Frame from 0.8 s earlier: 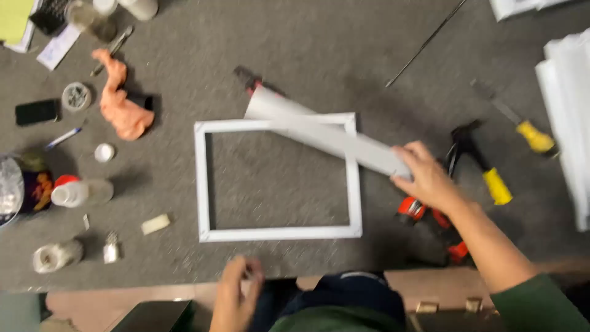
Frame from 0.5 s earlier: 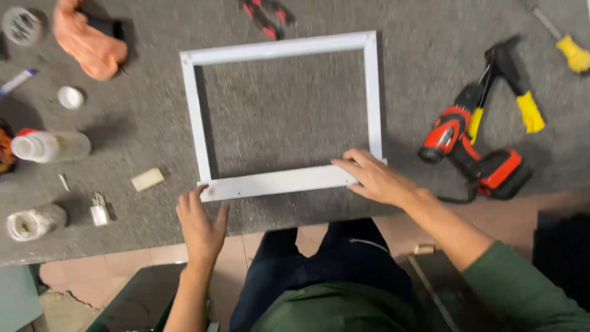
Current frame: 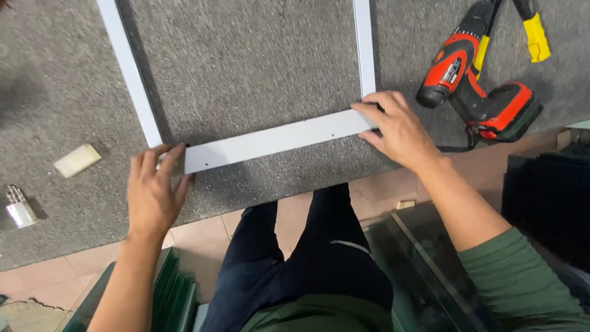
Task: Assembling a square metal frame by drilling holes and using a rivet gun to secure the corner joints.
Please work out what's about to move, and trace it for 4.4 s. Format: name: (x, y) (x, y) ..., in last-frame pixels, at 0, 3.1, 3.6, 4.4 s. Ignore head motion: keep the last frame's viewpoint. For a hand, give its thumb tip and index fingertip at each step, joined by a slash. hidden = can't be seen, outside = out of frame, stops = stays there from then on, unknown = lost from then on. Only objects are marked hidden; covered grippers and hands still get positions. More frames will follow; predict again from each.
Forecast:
flat metal strip with two holes: (275, 141) (293, 131) (276, 133) (279, 126)
left hand: (186, 175)/(181, 146) (288, 144)/(291, 131) (272, 149)/(282, 134) (290, 141)/(289, 132)
right hand: (363, 135)/(354, 108) (382, 124)/(375, 96) (366, 131)/(359, 102) (373, 119)/(375, 113)

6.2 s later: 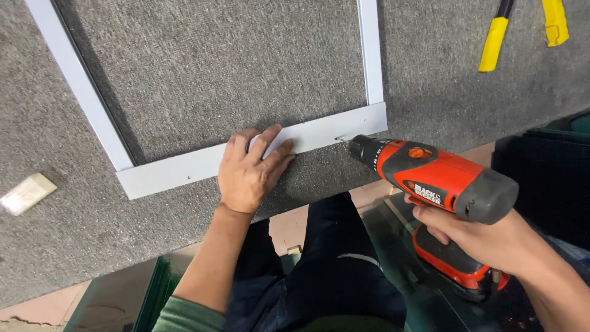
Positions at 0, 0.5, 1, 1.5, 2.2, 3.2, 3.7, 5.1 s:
flat metal strip with two holes: (254, 150) (252, 150) (250, 150) (250, 149) (260, 140) (257, 127) (258, 125) (253, 125)
red and black cordless drill: (447, 196) (442, 185) (437, 184) (434, 184) (377, 190) (316, 158) stops
left hand: (293, 151)/(291, 140) (294, 151)/(292, 142) (292, 150)/(291, 141) (291, 151)/(290, 141) (281, 152)/(288, 135) (299, 140)/(295, 116) stops
right hand: (414, 208)/(435, 223) (406, 197)/(428, 202) (404, 198)/(425, 200) (407, 202)/(426, 199) (322, 225)/(355, 246) (238, 218)/(267, 237) (244, 214)/(270, 234) (243, 213)/(256, 214)

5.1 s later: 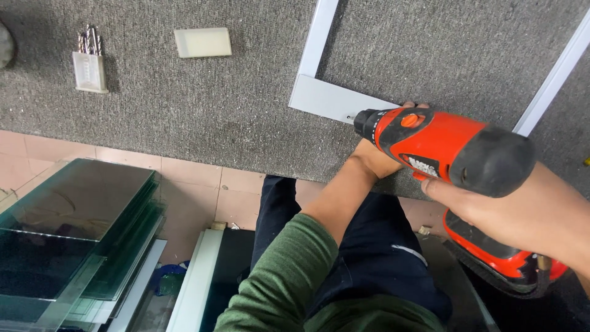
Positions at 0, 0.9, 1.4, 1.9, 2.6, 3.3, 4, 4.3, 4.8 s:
flat metal strip with two holes: (383, 110) (387, 112) outside stops
red and black cordless drill: (461, 168) (495, 193) outside (577, 246) (578, 234) (581, 227) (569, 232) (570, 229) (565, 227)
left hand: (422, 143)/(433, 121) (429, 136)/(438, 120) (335, 167)/(358, 130) (370, 141)/(376, 112) (350, 124)/(343, 103) (349, 121)/(341, 101) stops
right hand: (429, 184)/(458, 191) (444, 207)/(485, 231) (563, 253)/(550, 237) (545, 248)/(537, 249) (543, 233)/(566, 257) (544, 231)/(571, 251) (528, 236)/(546, 270) (526, 230)/(539, 264) (522, 229)/(535, 261)

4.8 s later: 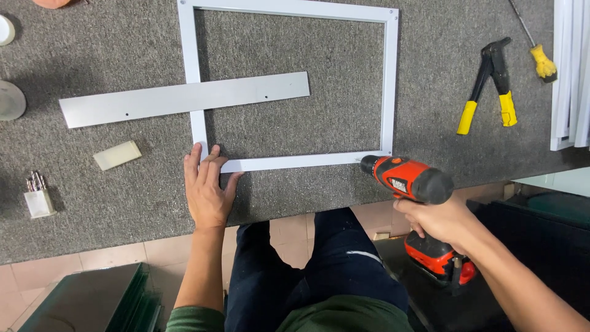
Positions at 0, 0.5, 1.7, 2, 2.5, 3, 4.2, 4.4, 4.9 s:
red and black cordless drill: (416, 194) (409, 194) (294, 198) (293, 196) (290, 162) (286, 165) (276, 178) (275, 178) (369, 164)
left hand: (244, 170)/(226, 159) (245, 170)/(226, 159) (240, 171)/(219, 157) (240, 170)/(219, 157) (241, 170)/(220, 157) (241, 169)/(221, 157) (230, 165)/(216, 156) (231, 166)/(218, 155) (260, 205)/(251, 173)
right hand: (392, 205)/(407, 228) (390, 206)/(404, 227) (280, 208)/(296, 235) (277, 207)/(294, 234) (279, 184)/(298, 196) (277, 188)/(288, 195) (273, 194)/(285, 197) (273, 195)/(287, 198) (349, 179)/(345, 179)

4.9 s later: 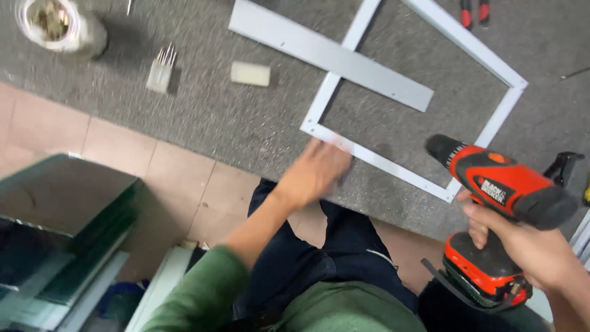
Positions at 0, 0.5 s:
red and black cordless drill: (493, 203) (517, 224)
translucent rectangular plastic cap: (251, 74) (268, 81)
left hand: (331, 187)/(344, 156) (265, 98)/(259, 66)
right hand: (465, 206)/(455, 204) (501, 239)/(519, 225)

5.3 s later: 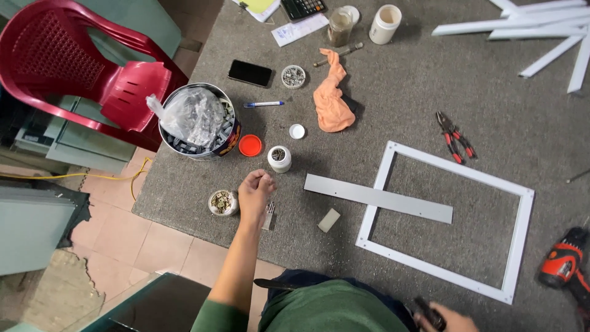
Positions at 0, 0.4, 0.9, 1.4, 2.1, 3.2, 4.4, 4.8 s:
black rivet gun with yellow grips: (429, 315) (414, 277) (420, 276) (411, 268) (410, 262) (416, 273) (431, 255) (488, 286)
white plastic rivet bottle: (279, 159) (279, 159) (279, 159) (286, 152) (263, 177) (262, 122) (284, 123) (284, 123)
silver blind rivet: (267, 182) (345, 209) (268, 187) hidden hidden hidden hidden hidden
silver blind rivet: hidden hidden hidden hidden hidden hidden (369, 168) (447, 227)
bunch of silver rivets: (278, 154) (278, 154) (278, 154) (281, 159) (284, 166) stops
left hand: (268, 176)/(267, 174) (345, 209)/(344, 200) (269, 184)/(265, 181) (298, 164)/(279, 146) (278, 188)/(249, 169) (267, 135)/(251, 121) (368, 169)/(370, 165) (453, 229)/(445, 231)
right hand: (416, 316)/(421, 307) (398, 282)/(390, 279) (405, 273)/(407, 280) (396, 266)/(396, 268) (396, 258)/(393, 258) (402, 269)/(408, 260) (423, 248)/(409, 257) (483, 287)/(441, 278)

